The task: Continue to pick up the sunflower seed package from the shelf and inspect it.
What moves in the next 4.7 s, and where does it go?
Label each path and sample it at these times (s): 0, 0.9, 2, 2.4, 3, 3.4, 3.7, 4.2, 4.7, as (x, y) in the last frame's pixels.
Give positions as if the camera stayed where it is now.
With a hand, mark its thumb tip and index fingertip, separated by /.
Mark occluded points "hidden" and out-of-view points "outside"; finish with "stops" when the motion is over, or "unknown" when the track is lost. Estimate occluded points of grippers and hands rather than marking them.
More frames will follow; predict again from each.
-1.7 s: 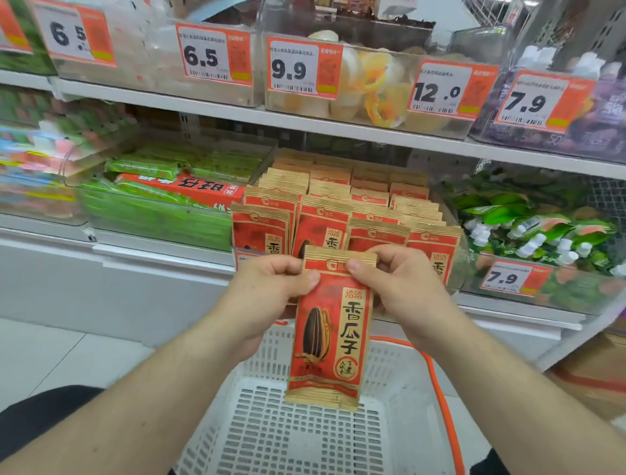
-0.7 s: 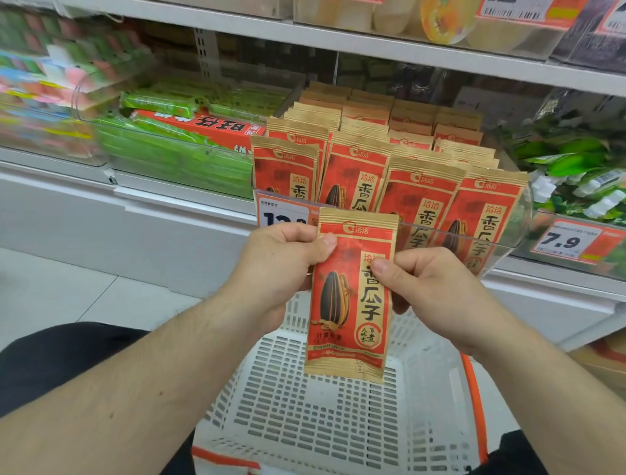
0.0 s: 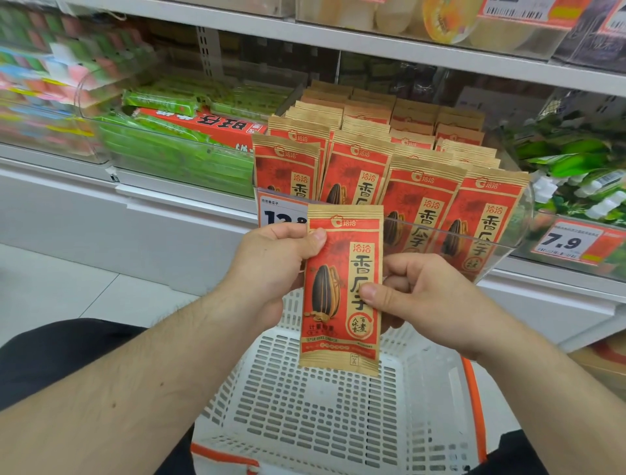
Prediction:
red and tan sunflower seed packet: (342, 289) (342, 292) (353, 312) (343, 295) (342, 290) (339, 284) (355, 273) (360, 292) (356, 289)
left hand: (326, 233)/(325, 235) (358, 242)/(330, 250) (356, 260)/(352, 261) (336, 240)/(338, 241) (328, 238)/(338, 239) (332, 232)/(353, 222) (348, 226)/(352, 235) (341, 244)/(333, 257) (333, 237)/(327, 252)
right hand: (358, 292)/(351, 285) (338, 344)/(343, 279) (363, 284)/(366, 292) (352, 326)/(339, 280) (358, 353)/(325, 267) (343, 349)/(340, 238) (331, 341)/(372, 214) (392, 240)/(379, 268) (375, 257)/(372, 282)

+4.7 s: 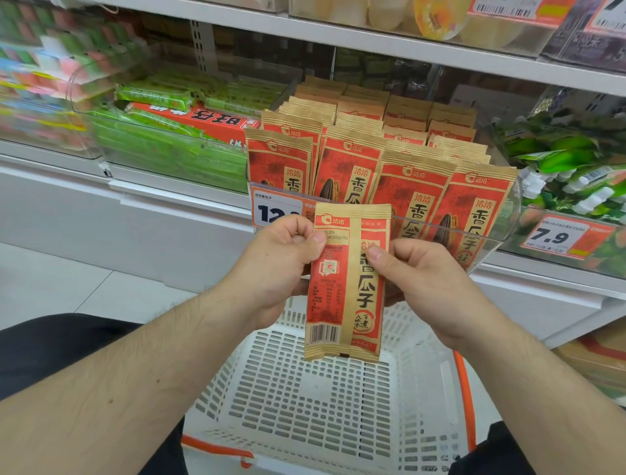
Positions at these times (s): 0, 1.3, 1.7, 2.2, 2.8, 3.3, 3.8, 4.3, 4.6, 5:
red and tan sunflower seed packet: (347, 281) (328, 272) (330, 270) (347, 295) (340, 285) (341, 278) (353, 293) (354, 290) (353, 291) (348, 286)
left hand: (326, 231)/(319, 245) (311, 229)/(301, 234) (347, 240)/(318, 251) (356, 254)/(354, 264) (343, 245)/(341, 253) (340, 237)/(340, 243) (380, 312)/(347, 283) (373, 332)/(351, 300) (367, 328)/(343, 298) (369, 284)/(349, 262)
right hand: (366, 250)/(363, 275) (340, 326)/(329, 262) (331, 324)/(325, 271) (362, 254)/(360, 278) (347, 315)/(353, 298) (358, 332)/(349, 289) (367, 262)/(348, 278) (367, 254)/(344, 291) (377, 228)/(351, 262) (378, 229)/(377, 219)

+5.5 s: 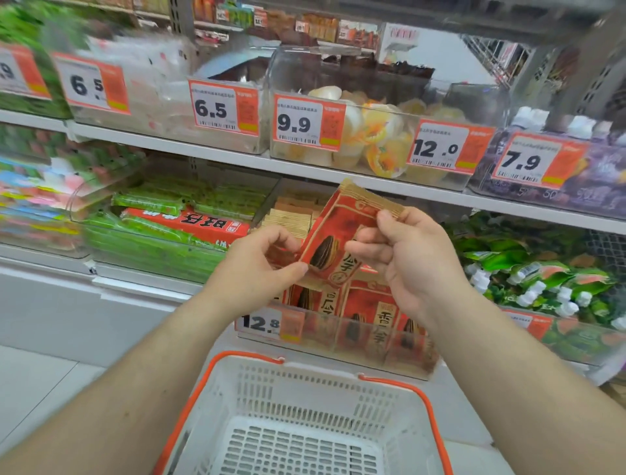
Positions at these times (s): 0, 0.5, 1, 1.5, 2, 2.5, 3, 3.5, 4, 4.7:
red and tan sunflower seed packet: (341, 240) (323, 265) (315, 296) (319, 300) stops
red and tan sunflower seed packet: hidden hidden hidden hidden hidden hidden (377, 221) (369, 226) (372, 237) (417, 192)
left hand: (304, 266)/(297, 255) (300, 283)/(307, 245) (298, 264)/(309, 231) (344, 266)/(337, 230) (373, 232)/(362, 217) (372, 241)/(366, 207) (395, 286)/(380, 239) (361, 291)/(376, 253) (365, 300)/(384, 257) (400, 183)/(388, 171)
right hand: (381, 212)/(371, 215) (351, 227)/(351, 218) (317, 254)/(328, 261) (352, 224)/(352, 237) (385, 228)/(379, 224) (375, 233)/(369, 230) (387, 243)/(382, 256) (364, 228)/(369, 229) (362, 223)/(381, 246) (461, 184)/(448, 179)

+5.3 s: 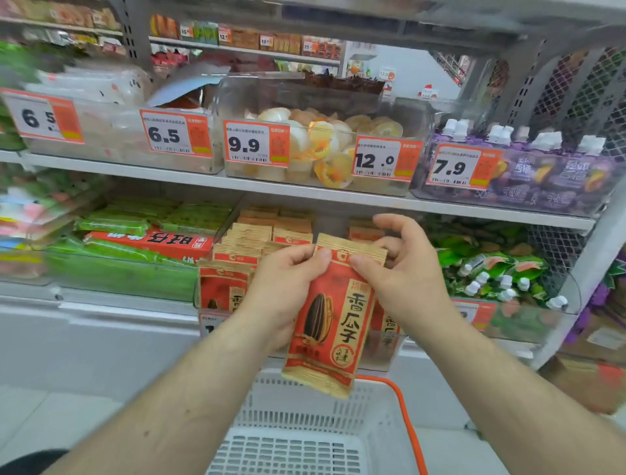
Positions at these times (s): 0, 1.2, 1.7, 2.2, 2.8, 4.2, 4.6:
red and tan sunflower seed packet: (334, 315) (292, 402) (285, 397) (282, 395) (287, 394) (298, 415) (292, 409)
left hand: (330, 253)/(343, 261) (278, 340)/(292, 340) (266, 340)/(281, 339) (257, 343)/(272, 340) (295, 352)/(289, 348) (296, 371)/(301, 376) (287, 365)/(292, 367)
right hand: (352, 255)/(371, 220) (313, 351)/(308, 378) (306, 384)/(300, 404) (301, 423)/(288, 394) (297, 436)/(289, 382) (307, 412)/(308, 395) (308, 451)/(275, 369)

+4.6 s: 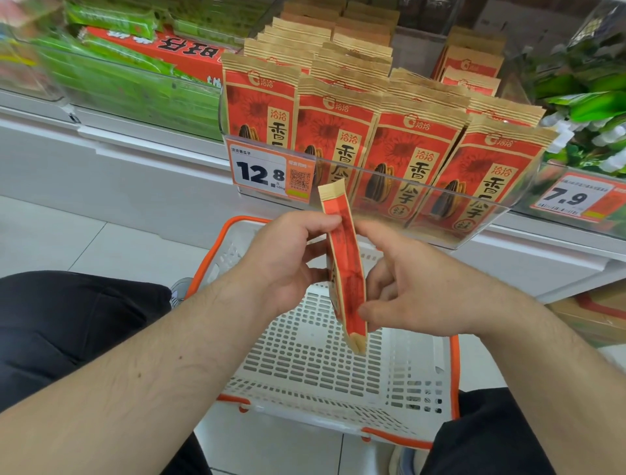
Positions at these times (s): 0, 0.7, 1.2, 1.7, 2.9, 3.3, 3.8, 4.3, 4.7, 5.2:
red and tan sunflower seed packet: (344, 267) (356, 270) (359, 269) (352, 268) (341, 259) (337, 253) (338, 262) (356, 276) (354, 273) (344, 258)
left hand: (339, 220)/(345, 222) (344, 225)/(365, 224) (341, 222)/(338, 233) (330, 214)/(337, 226) (313, 206)/(319, 217) (311, 204)/(318, 213) (353, 209)/(326, 222) (358, 235)/(358, 239) (351, 231)/(354, 229) (333, 217)/(335, 224)
right hand: (357, 312)/(325, 221) (336, 291)/(357, 202) (327, 273)/(355, 216) (389, 204)/(368, 238) (361, 261)/(356, 273) (361, 312)/(342, 252) (347, 320)/(342, 269) (363, 219)/(370, 253) (362, 251)/(372, 261) (363, 318)/(336, 241)

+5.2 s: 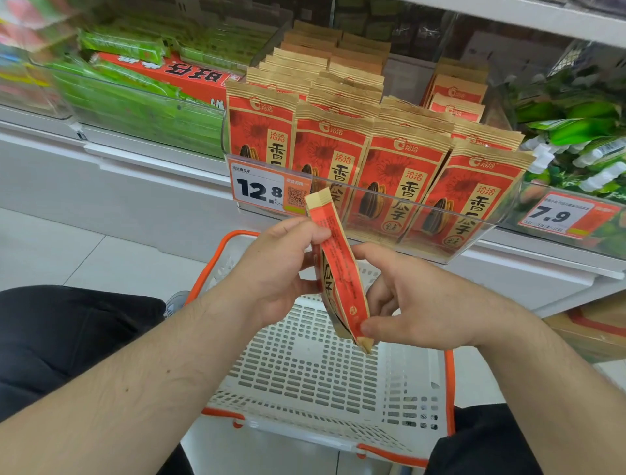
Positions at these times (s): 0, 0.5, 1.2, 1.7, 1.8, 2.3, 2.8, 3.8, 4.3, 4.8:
red and tan sunflower seed packet: (338, 271) (341, 273) (351, 272) (359, 273) (359, 273) (315, 249) (324, 259) (537, 45) (449, 52) (404, 97)
left hand: (328, 232)/(330, 239) (335, 231)/(330, 239) (364, 295)/(336, 271) (368, 310)/(356, 289) (366, 309)/(357, 289) (288, 219)/(308, 209) (286, 214)/(326, 215) outside/(461, 26) (444, 106)/(415, 101) (443, 124)/(417, 109)
right hand: (357, 330)/(331, 255) (353, 322)/(336, 259) (366, 250)/(352, 272) (367, 229)/(346, 280) (371, 226)/(348, 281) (373, 301)/(374, 277) (378, 301)/(369, 263) (571, 51)/(550, 60) (462, 53)/(457, 83) (428, 64)/(431, 79)

